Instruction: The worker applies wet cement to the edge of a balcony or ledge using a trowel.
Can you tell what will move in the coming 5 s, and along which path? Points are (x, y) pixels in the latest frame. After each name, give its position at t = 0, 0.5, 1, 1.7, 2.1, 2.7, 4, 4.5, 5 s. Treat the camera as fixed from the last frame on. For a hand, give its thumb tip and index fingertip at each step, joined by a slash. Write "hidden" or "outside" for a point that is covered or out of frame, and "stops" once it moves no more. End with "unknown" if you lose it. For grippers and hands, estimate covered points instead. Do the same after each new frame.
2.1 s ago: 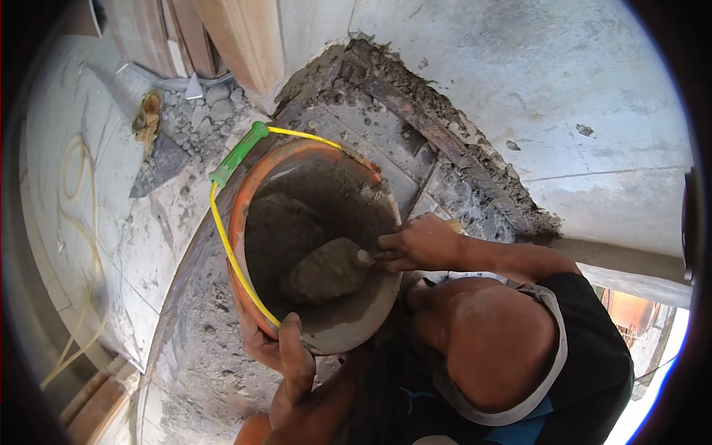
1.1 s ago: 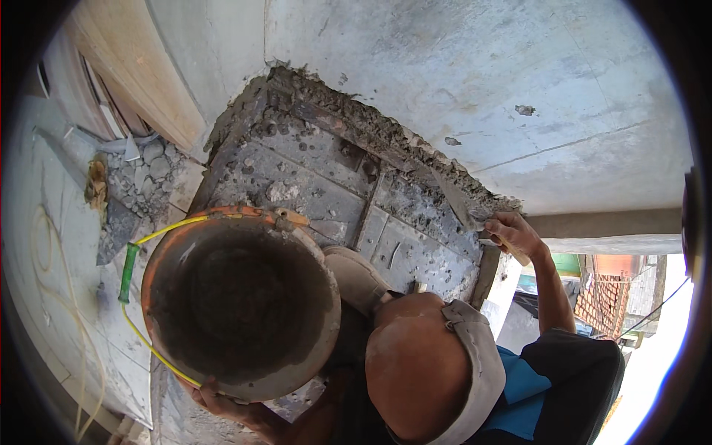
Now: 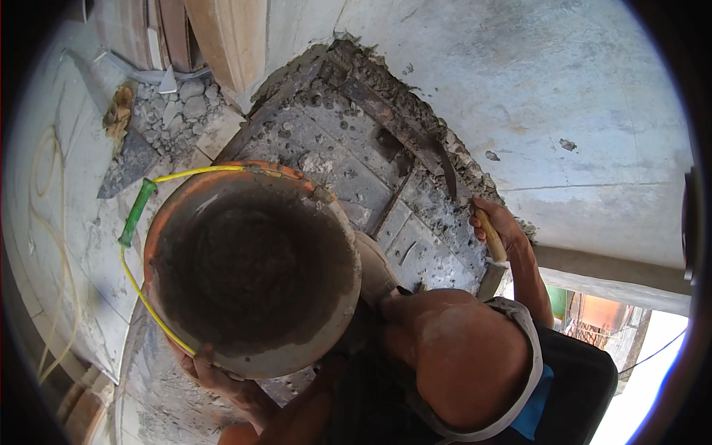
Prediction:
pointed trowel with wooden handle: (462, 202) (344, 251) (297, 267) stops
left hand: (213, 350)/(195, 339) (208, 352)/(176, 315) (206, 351)/(177, 316) (204, 354)/(178, 320) (204, 355)/(180, 322) (205, 355)/(175, 322) (207, 352)/(182, 321) stops
right hand: (474, 195)/(474, 214) (386, 268)/(390, 245) (382, 156)/(379, 149) (377, 144)/(384, 144) (382, 145)/(385, 146) (384, 154)/(378, 131) (387, 153)/(384, 143) (391, 151)/(390, 147) (388, 150)/(391, 150)

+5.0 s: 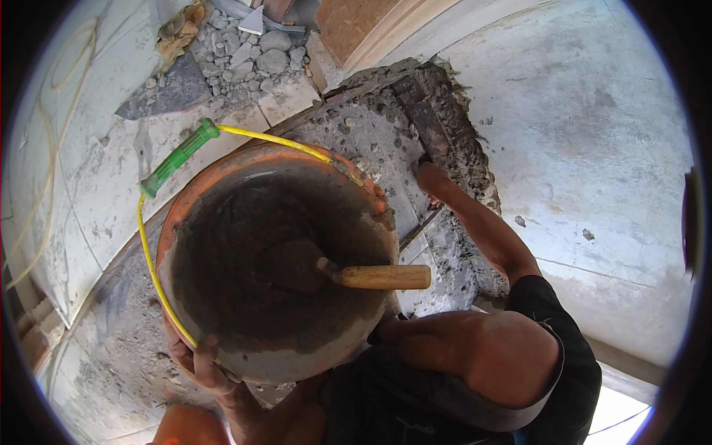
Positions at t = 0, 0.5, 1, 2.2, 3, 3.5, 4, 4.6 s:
orange cement bucket with yellow and green handle: (277, 263) (276, 261) (277, 261) (276, 260) (297, 253) (305, 271) (325, 274) (352, 273)
pointed trowel with wooden handle: (332, 270) (332, 270) (332, 270) (332, 270) (348, 258) (327, 201) (330, 255) (382, 270)
left hand: (207, 339)/(179, 290) (206, 337)/(176, 288) (210, 337)/(177, 287) (203, 334)/(175, 286) (215, 317)/(191, 256) (255, 340)/(203, 249) (287, 348)/(246, 261) (291, 330)/(271, 245)
right hand: (422, 179)/(424, 180) (430, 180)/(434, 177) (427, 166)/(430, 167) (423, 180)/(423, 179) (366, 282)/(368, 262) (356, 244)/(350, 219) (350, 283)/(345, 267) (407, 293)/(416, 282)

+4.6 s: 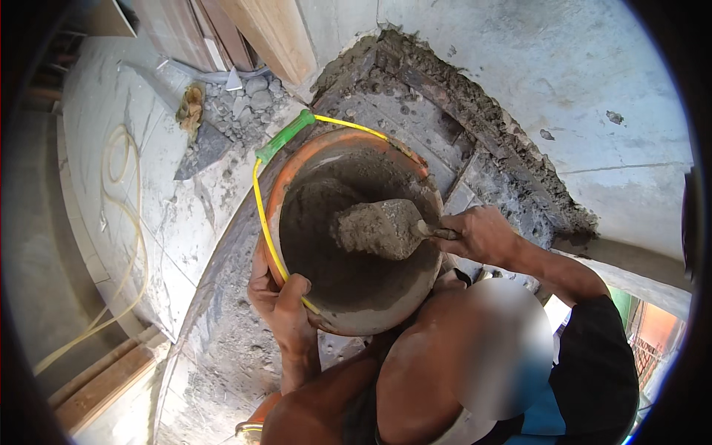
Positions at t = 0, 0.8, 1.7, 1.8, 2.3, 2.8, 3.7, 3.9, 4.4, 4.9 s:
orange cement bucket with yellow and green handle: (350, 231) (339, 246) (303, 250) (299, 256) (341, 235) (337, 234) (326, 233) (341, 229) (334, 231) (338, 225)
pointed trowel with wooden handle: (414, 229) (458, 216) (572, 208) (573, 224) (370, 193) (375, 258) (578, 237) (504, 230) (364, 227) (371, 227)
left hand: (304, 282)/(282, 225) (294, 264)/(271, 208) (232, 291)/(211, 240) (238, 288)/(215, 235) (301, 261)/(286, 199) (292, 263)/(272, 205) (255, 258)/(237, 207) (279, 257)/(262, 197) (288, 246)/(268, 187) (301, 242)/(279, 188)
right hand: (441, 246)/(452, 233) (471, 230)/(485, 224) (575, 213)/(578, 226) (584, 239)/(586, 248) (391, 223)/(386, 208) (403, 271)/(406, 254) (588, 246)/(591, 259) (523, 257)/(529, 250) (389, 246)/(384, 230) (395, 247)/(398, 233)

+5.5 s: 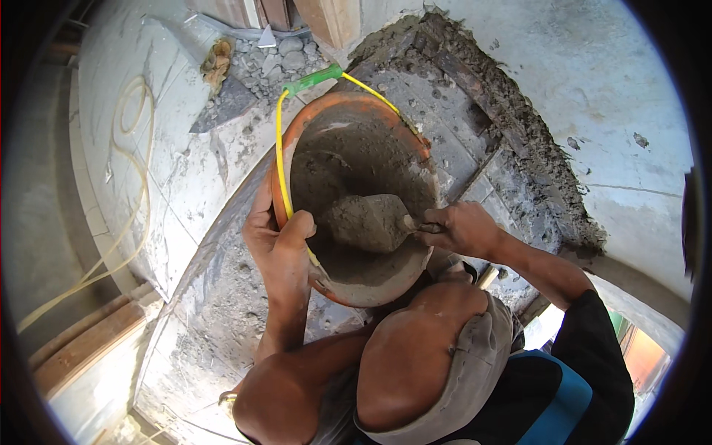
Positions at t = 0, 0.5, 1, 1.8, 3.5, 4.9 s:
orange cement bucket with yellow and green handle: (354, 198) (351, 198) (351, 199) (369, 203) (339, 198) (318, 213)
pointed trowel with wooden handle: (403, 224) (466, 220) (572, 258) (388, 185) (452, 153) (493, 113)
left hand: (307, 220)/(286, 160) (272, 219)/(263, 159) (273, 210)/(257, 159) (338, 220)/(328, 156) (281, 233)/(266, 175) (249, 252)/(230, 208)
right hand: (424, 241)/(430, 227) (490, 246)/(498, 240) (580, 264)/(580, 274) (411, 214)/(410, 199) (483, 178)/(490, 162) (505, 117)/(505, 130)

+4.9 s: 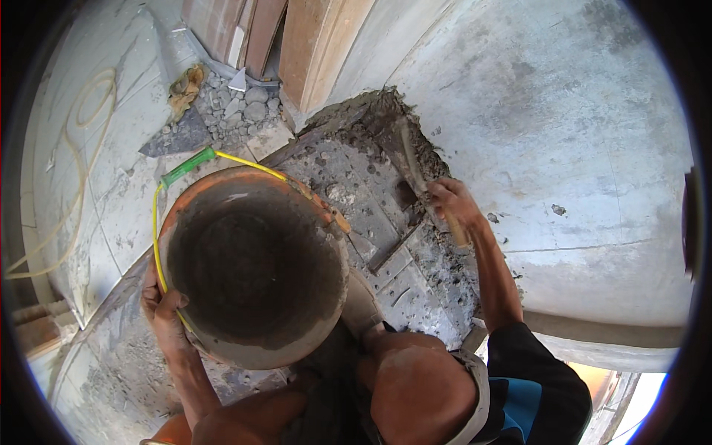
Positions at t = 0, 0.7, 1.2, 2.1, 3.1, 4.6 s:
orange cement bucket with yellow and green handle: (253, 267) (285, 261) (279, 255) (287, 256) (270, 258) (245, 266)
pointed trowel with wooden handle: (423, 189) (283, 269) (289, 281) (317, 293) (396, 225) (395, 284)
left hand: (181, 296)/(166, 246) (219, 272)/(211, 213) (211, 266)/(204, 204) (233, 278)/(216, 220) (282, 227)/(274, 192) (163, 286)/(153, 242)
right hand: (433, 193)/(432, 205) (313, 285)/(306, 268) (319, 299)/(315, 285) (345, 306)/(350, 293) (410, 235)/(403, 223) (420, 280)/(418, 284)

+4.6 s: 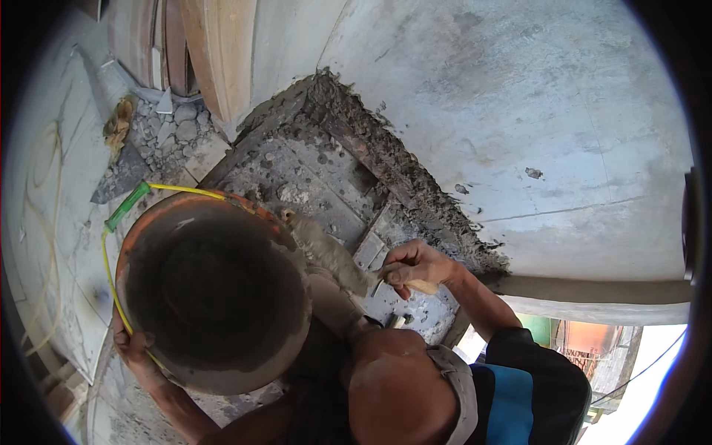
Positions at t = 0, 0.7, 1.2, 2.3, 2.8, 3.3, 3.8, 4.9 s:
orange cement bucket with yellow and green handle: (212, 293) (239, 289) (228, 284) (232, 289) (213, 297) (234, 288) (207, 297) (214, 293)
pointed trowel with wooden handle: (365, 280) (267, 226) (266, 262) (274, 284) (285, 283) (297, 283) (364, 303) (387, 197)
left hand: (141, 333)/(122, 291) (211, 306)/(182, 252) (191, 313)/(164, 257) (185, 306)/(165, 252) (262, 286)/(225, 228) (191, 324)/(163, 264) (147, 322)/(132, 271) (146, 338)/(124, 286)
right hand: (390, 272)/(390, 275) (303, 265)/(291, 244) (304, 292)/(297, 275) (303, 292)/(290, 280) (331, 293)/(325, 287) (328, 294)/(331, 283) (392, 291)/(393, 294) (393, 212)/(397, 211)

